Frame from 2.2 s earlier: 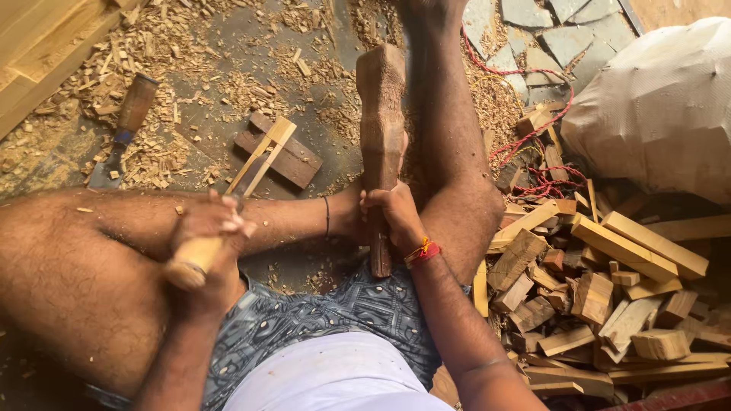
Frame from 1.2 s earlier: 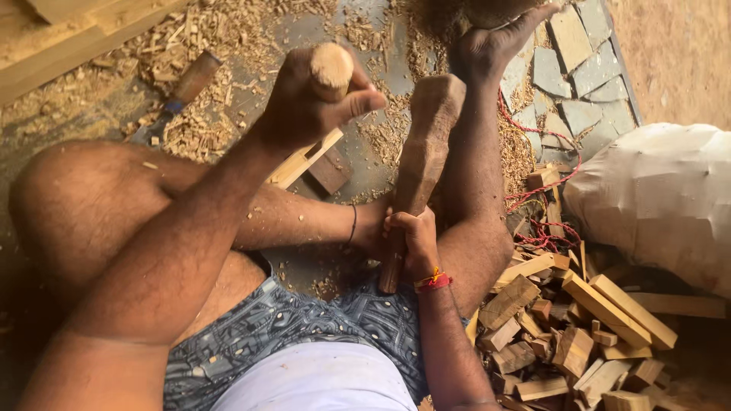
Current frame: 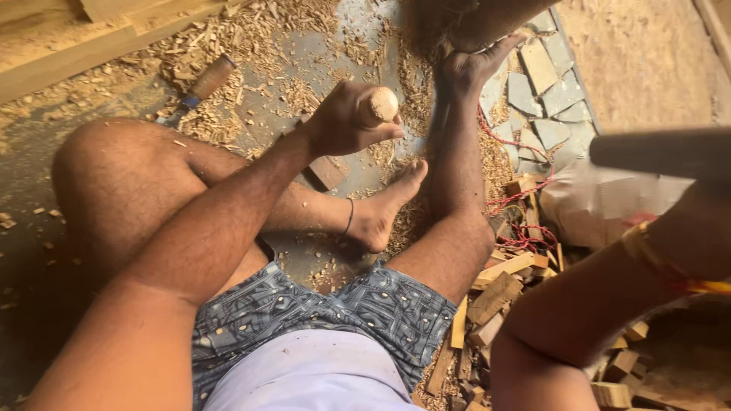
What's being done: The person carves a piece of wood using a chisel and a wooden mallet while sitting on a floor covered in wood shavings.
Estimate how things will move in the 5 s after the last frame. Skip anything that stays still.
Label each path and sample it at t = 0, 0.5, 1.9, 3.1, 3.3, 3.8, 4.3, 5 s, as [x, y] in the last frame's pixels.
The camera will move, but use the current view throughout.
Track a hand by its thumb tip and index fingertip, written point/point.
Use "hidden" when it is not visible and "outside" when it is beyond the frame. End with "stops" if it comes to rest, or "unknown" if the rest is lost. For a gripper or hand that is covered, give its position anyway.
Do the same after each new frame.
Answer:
long chisel with round light wooden handle: [375, 108] [369, 116] [400, 85] [348, 91] [348, 87] [367, 109] [339, 81] [352, 119]
dark wooden club mallet: [674, 153] [644, 103] [413, 165] [420, 165] [420, 165] [420, 165] [475, 138] [466, 82]
left hand: [398, 136]/[389, 123] [393, 132]/[378, 128] [404, 97]/[399, 102] [389, 116]/[376, 105] [398, 115]/[381, 105] [404, 133]/[384, 126] [384, 87]/[368, 96] [388, 135]/[362, 131]
right hand: [652, 150]/[685, 137] [570, 173]/[585, 163] [397, 198]/[397, 192] [402, 204]/[404, 192] [401, 204]/[404, 192] [401, 204]/[404, 192] [433, 198]/[442, 180] [514, 153]/[547, 111]

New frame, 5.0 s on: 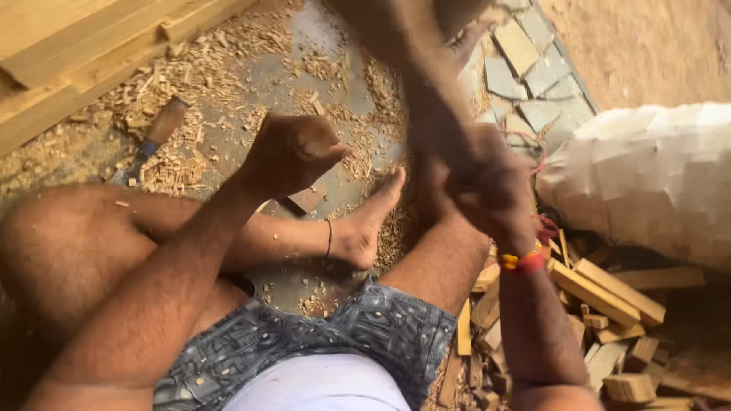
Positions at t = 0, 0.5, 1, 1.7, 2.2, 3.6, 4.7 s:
long chisel with round light wooden handle: [308, 142] [316, 136] [308, 143] [307, 146] [297, 147] [301, 157] [312, 88]
dark wooden club mallet: [420, 86] [453, 115] [688, 89] [643, 126] [553, 107] [363, 190] [371, 188]
left hand: [350, 151]/[321, 152] [346, 150]/[332, 137] [345, 160]/[327, 158] [340, 166]/[332, 158] [336, 169]/[325, 158] [339, 152]/[338, 148] [355, 96]/[349, 70]
right hand: [483, 152]/[509, 104] [446, 120]/[468, 89] [632, 130]/[684, 99] [518, 135]/[553, 98] [470, 198]/[478, 181] [352, 227]/[349, 223] [357, 223]/[355, 220]

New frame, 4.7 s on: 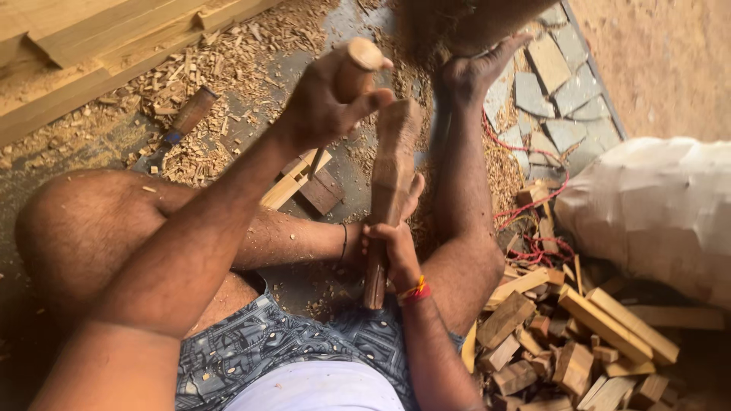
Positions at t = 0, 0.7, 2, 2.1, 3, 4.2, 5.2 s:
long chisel with round light wooden handle: [346, 91] [363, 124] [371, 120] [381, 112] [387, 86] [340, 90] [380, 125]
dark wooden club mallet: [389, 194] [640, 216] outside outside [420, 191] [416, 191] [568, 104]
left hand: [390, 105]/[385, 76] [396, 159]/[383, 133] [391, 145]/[383, 133] [398, 137]/[391, 126] [389, 100]/[385, 97] [388, 95]/[373, 95] [401, 146]/[390, 137]
right hand: [371, 229]/[370, 225] [635, 226]/[650, 217] [634, 172]/[682, 175] outside [396, 228]/[395, 223] [393, 223]/[393, 221] [558, 166]/[581, 133]

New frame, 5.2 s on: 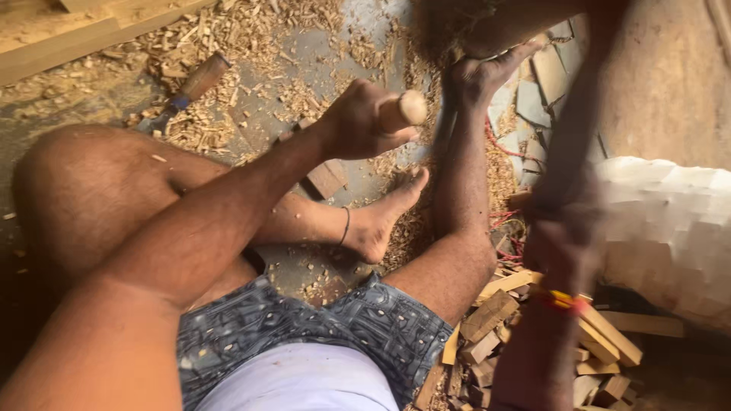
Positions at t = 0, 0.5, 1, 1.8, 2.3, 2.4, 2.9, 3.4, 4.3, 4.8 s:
long chisel with round light wooden handle: [396, 114] [397, 111] [396, 112] [376, 106] [361, 97] [355, 95] [372, 73] [430, 112] [411, 114] [413, 115]
dark wooden club mallet: [577, 114] [443, 113] [667, 195] [437, 180] [406, 179] [411, 176] [418, 175] [421, 180] [647, 162] outside
left hand: [415, 138]/[405, 128] [412, 137]/[407, 123] [410, 139]/[399, 126] [388, 119]/[384, 102] [402, 121]/[389, 108] [410, 120]/[398, 110] [414, 97]/[399, 86] [443, 136]/[439, 117] [427, 145]/[419, 123] [424, 143]/[412, 131]
right hand: [560, 173]/[585, 143] [513, 165]/[532, 129] [647, 187]/[662, 178] [406, 223]/[405, 219] [384, 219]/[386, 214] [386, 218]/[387, 214] [392, 212]/[392, 209] [392, 214]/[394, 209] [528, 185]/[540, 170] [482, 36]/outside

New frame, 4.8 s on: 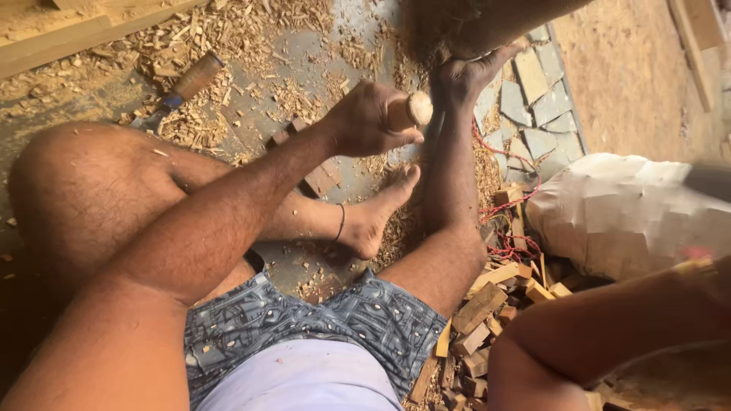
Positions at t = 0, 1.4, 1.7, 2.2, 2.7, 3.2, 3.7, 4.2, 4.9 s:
long chisel with round light wooden handle: [405, 113] [380, 119] [363, 133] [392, 85] [398, 83] [363, 73] [346, 76] [380, 112] [389, 114]
dark wooden club mallet: [710, 183] [663, 174] [475, 103] [436, 176] [396, 189] [400, 188] [403, 186] [588, 210] [633, 231]
left hand: [416, 140]/[405, 128] [397, 145]/[389, 131] [389, 153]/[377, 142] [403, 86]/[397, 89] [406, 107]/[395, 91] [409, 98]/[392, 96] [390, 91]/[381, 81] [407, 146]/[399, 122] [412, 148]/[401, 126]
right hand: [468, 39]/[518, 1] [481, 34]/[542, 24] [480, 196]/[498, 185] [405, 226]/[403, 222] [376, 226]/[376, 225] [379, 222]/[379, 222] [380, 221]/[382, 218] [508, 219]/[507, 210] [554, 163]/[620, 148]

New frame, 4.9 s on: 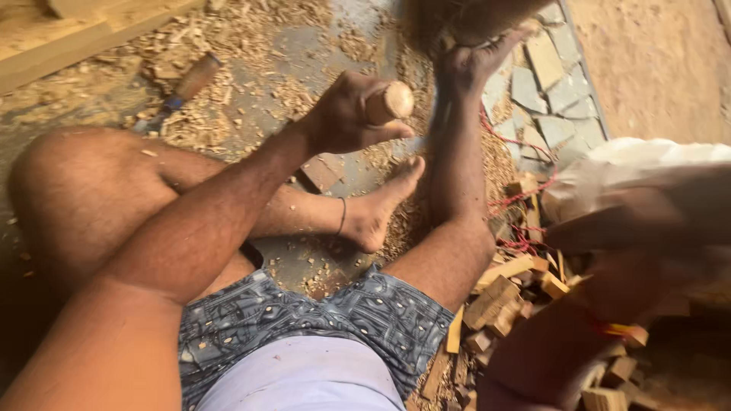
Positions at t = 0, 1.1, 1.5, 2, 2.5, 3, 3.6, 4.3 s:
long chisel with round light wooden handle: [385, 104] [356, 114] [355, 115] [324, 142] [352, 100] [358, 86] [328, 70] [291, 117]
dark wooden club mallet: [651, 217] [411, 118] outside [444, 119] [383, 177] [377, 177] [386, 179] [386, 175]
left hand: [409, 138]/[398, 116] [389, 138]/[384, 124] [381, 140]/[378, 130] [365, 152]/[361, 144] [396, 95]/[376, 93] [392, 103]/[377, 87] [366, 90]/[358, 87] [389, 209]/[384, 218]
right hand: [563, 147]/[634, 128] [486, 192]/[514, 147] [612, 194]/[698, 166] [428, 215]/[445, 189] [364, 219]/[361, 217] [359, 211]/[357, 212] [367, 210]/[364, 208] [367, 208]/[367, 206]

